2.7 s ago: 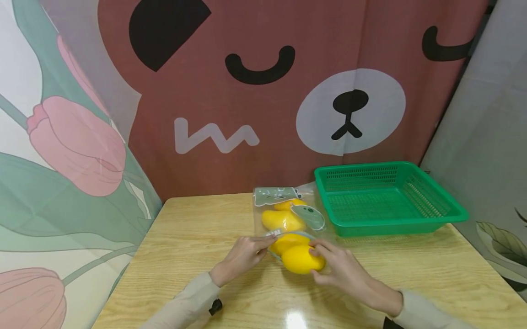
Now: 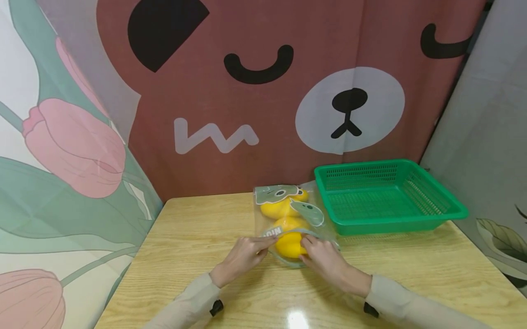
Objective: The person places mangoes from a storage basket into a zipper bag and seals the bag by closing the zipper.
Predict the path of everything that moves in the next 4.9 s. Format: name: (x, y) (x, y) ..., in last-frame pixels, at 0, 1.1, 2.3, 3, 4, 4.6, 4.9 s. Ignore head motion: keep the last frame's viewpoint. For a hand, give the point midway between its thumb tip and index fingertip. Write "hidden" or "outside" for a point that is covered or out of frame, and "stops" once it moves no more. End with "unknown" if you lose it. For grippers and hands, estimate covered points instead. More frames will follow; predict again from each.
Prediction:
left hand: (275, 244) (272, 248) (262, 258) (258, 258) (255, 257) stops
right hand: (304, 253) (309, 249) (282, 251) (281, 247) (264, 256) (257, 258) (258, 257)

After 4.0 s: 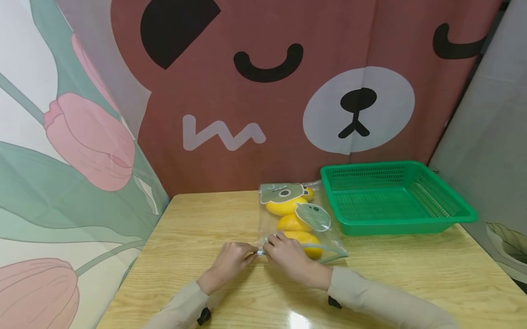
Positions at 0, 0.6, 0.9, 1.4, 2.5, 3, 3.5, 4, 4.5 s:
right hand: (269, 254) (262, 255) (263, 254) (267, 255) (281, 254) (288, 255) (294, 253) (300, 255) (305, 255)

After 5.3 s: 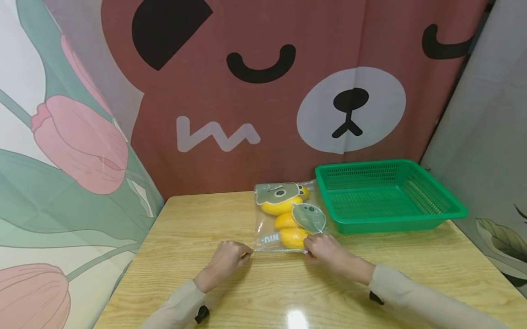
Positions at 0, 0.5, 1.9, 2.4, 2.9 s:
right hand: (314, 253) (323, 252) (344, 249) (349, 249) (349, 249)

